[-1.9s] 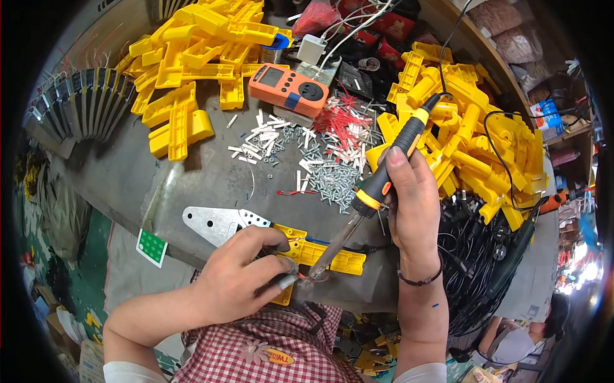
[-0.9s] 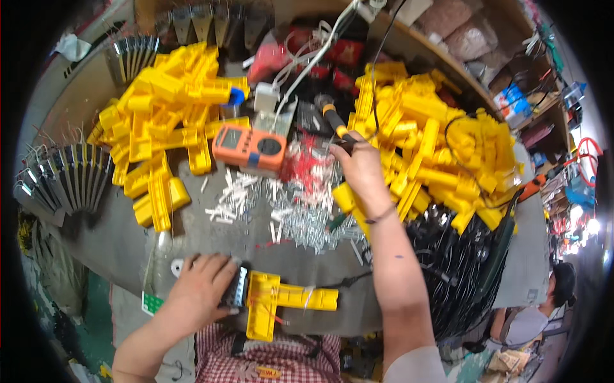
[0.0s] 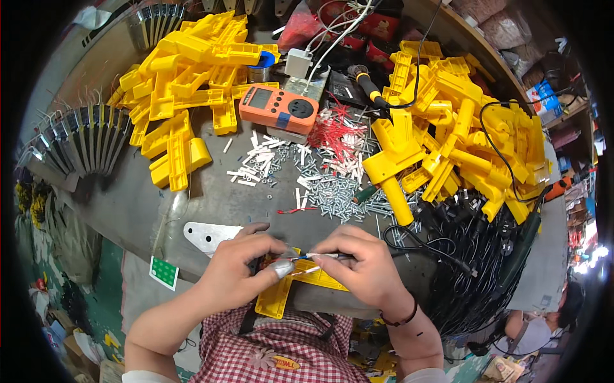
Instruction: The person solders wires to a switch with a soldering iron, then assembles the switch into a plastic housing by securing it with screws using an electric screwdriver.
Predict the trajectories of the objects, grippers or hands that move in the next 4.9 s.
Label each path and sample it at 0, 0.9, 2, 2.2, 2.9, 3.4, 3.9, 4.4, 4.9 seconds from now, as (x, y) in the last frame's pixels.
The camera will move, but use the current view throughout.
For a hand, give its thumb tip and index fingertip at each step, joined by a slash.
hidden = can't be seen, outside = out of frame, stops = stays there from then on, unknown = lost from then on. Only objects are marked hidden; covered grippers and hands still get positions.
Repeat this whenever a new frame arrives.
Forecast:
perforated metal heating plate: (219, 238) (213, 243) (224, 241) (223, 242) (218, 245) (227, 241) (229, 243) (232, 229) (223, 242)
yellow housing base half: (288, 278) (299, 270) (290, 269) (292, 271) (294, 270) (292, 271) (283, 263) (294, 254) (281, 274)
small green and orange screwdriver: (365, 194) (365, 194) (365, 194) (365, 194) (383, 246) (402, 313) (395, 246) (387, 199) (379, 168)
left hand: (283, 274)/(286, 253) (301, 286)/(289, 269) (273, 292)/(277, 284) (273, 286)/(277, 277) (277, 273)/(285, 261) (274, 304)/(282, 286) (278, 308)/(286, 290) (350, 322)/(343, 298) (293, 324)/(296, 298)
right hand: (316, 261)/(316, 251) (322, 284)/(323, 268) (318, 265)/(320, 250) (319, 237)/(324, 233) (355, 252)/(352, 253) (442, 306)/(388, 333) (318, 271)/(311, 293) (301, 268)/(289, 293) (381, 210)/(389, 190)

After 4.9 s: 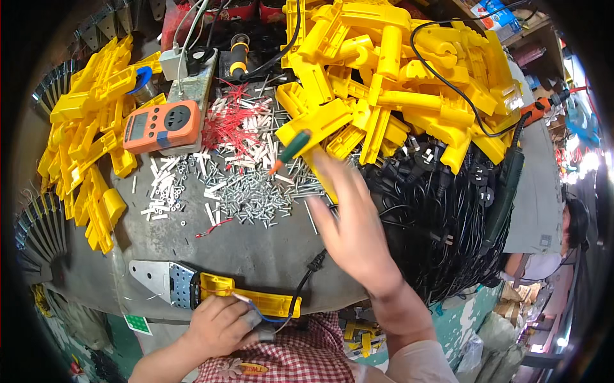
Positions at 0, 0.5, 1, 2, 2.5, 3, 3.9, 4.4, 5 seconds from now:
perforated metal heating plate: (167, 281) (167, 269) (167, 273) (177, 267) (172, 266) (178, 261) (177, 264) stops
yellow housing base half: (232, 292) (239, 264) (233, 267) (229, 260) (262, 295) (242, 259) (245, 263) (247, 265) hidden
yellow housing cover half: hidden hidden hidden hidden hidden hidden (277, 189) (354, 267) (233, 281)
small green and orange screwdriver: (291, 150) (301, 215) stops
black power cord: (315, 263) (368, 247) (349, 252) stops
left hand: (264, 336)/(253, 314) (239, 298)/(253, 268) (234, 306)/(245, 281) (253, 325)/(241, 298) (263, 321)/(254, 291) (244, 319)/(237, 286) (248, 326)/(241, 296) (249, 326)/(241, 294) (227, 333)/(228, 315)
right hand: (308, 200)/(313, 171) (319, 271)/(313, 256) (266, 285)/(248, 267) (240, 275)/(225, 261) (132, 241)/(109, 228) (394, 40)/(395, 22) (312, 188)/(298, 148) (345, 234)/(333, 208) (267, 276)/(247, 235)

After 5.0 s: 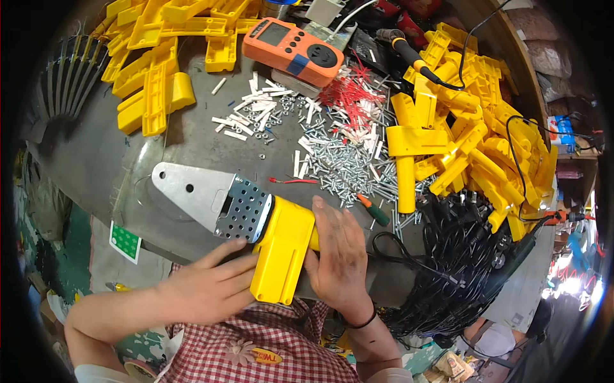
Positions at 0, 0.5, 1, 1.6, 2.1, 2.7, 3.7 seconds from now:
perforated metal heating plate: (215, 199) (188, 193) (209, 220) (209, 220) (209, 220) (203, 214) (216, 237)
yellow housing cover half: (287, 241) (280, 242) (286, 246) (286, 246) (286, 246) (279, 241) (274, 250)
left hand: (236, 295)/(248, 275) (280, 262)/(282, 200) (306, 224)/(314, 202) (312, 160)/(339, 145) (241, 313)/(251, 288) (250, 316)/(268, 306) (320, 190)/(330, 182)
right hand: (308, 250)/(320, 202) (302, 255)/(321, 235) (364, 221)/(368, 207) (356, 189)/(354, 178) (292, 326)/(288, 313) (307, 226)/(297, 203) (369, 211)/(367, 199)

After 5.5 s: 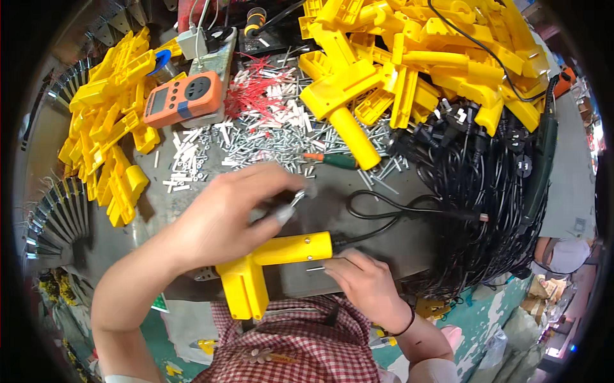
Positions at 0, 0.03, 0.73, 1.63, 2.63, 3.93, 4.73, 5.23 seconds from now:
perforated metal heating plate: (200, 273) (200, 273) (166, 253) (169, 255) (196, 264) (219, 235) (192, 273) (196, 263)
yellow housing cover half: (252, 266) (252, 266) (245, 261) (248, 258) (277, 259) (299, 227) (283, 243) (288, 248)
dark green electric screwdriver: (540, 168) (540, 168) (540, 168) (537, 152) (432, 254) (410, 375) outside outside
long silver screw: (316, 269) (314, 272) (247, 267) hidden hidden hidden (294, 284) (294, 284)
left hand: (277, 213)/(301, 185) (267, 224)/(290, 192) (242, 242)/(264, 227) (265, 264)/(264, 232) (317, 270)/(317, 238) (338, 233)/(334, 215) (255, 271)/(273, 232) (263, 271)/(284, 236)
right hand: (329, 282)/(325, 272) (325, 285)/(321, 276) (271, 285)/(264, 272) (525, 182)/(551, 162) (372, 313)/(389, 200) outside/(417, 285) outside/(312, 326) outside/(257, 346)

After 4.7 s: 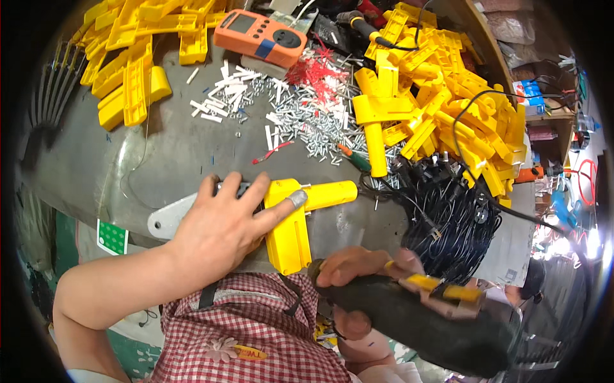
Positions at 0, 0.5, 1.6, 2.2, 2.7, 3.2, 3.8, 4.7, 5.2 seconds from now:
perforated metal heating plate: (182, 216) (192, 206) (197, 215) (193, 206) (206, 220) (207, 216) (208, 221) (207, 221) (202, 220)
yellow housing cover half: (293, 215) (298, 221) (284, 261) (282, 256) (276, 248) stops
dark green electric screwdriver: (417, 321) (368, 362) (428, 175) (448, 218) (407, 246) (398, 233) (397, 236) (400, 234) (395, 237)
left hand: (251, 236)/(299, 200) (260, 237)/(311, 208) (257, 260)/(291, 246) (249, 264)/(281, 236) (231, 258)/(257, 205) (236, 256)/(264, 205) (221, 154)/(233, 146) (234, 226)/(222, 214) (229, 230)/(240, 216)
right hand: (349, 347)/(389, 273) (319, 358)/(349, 292) (317, 282)/(336, 193) (478, 242)/(450, 195) (438, 250)/(430, 229) (426, 238)/(417, 219) stops

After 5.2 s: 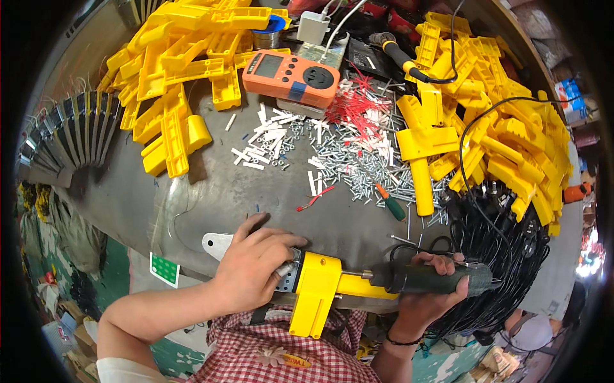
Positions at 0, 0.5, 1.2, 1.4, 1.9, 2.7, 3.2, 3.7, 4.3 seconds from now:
yellow housing cover half: (322, 285) (323, 285) (322, 277) (322, 277) (329, 277) (321, 277) (318, 275) (320, 274) (314, 269)
dark green electric screwdriver: (434, 279) (434, 277) (433, 296) (438, 298) (431, 298) (427, 295) (426, 296) (425, 295) (418, 292)
left hand: (276, 267)/(286, 257) (278, 270)/(292, 258) (283, 290)/(305, 241) (281, 289)/(304, 241) (294, 293)/(308, 243) (270, 276)/(265, 271) (267, 285)/(262, 281) (276, 284)/(275, 272) (273, 281)/(271, 272)
right hand: (468, 277)/(462, 256) (468, 274)/(463, 255) (471, 294)/(467, 268) (473, 297)/(471, 271) (468, 304)/(466, 276) (464, 298)/(460, 269) (465, 300)/(461, 271) (464, 298)/(459, 273) (458, 295)/(453, 271)

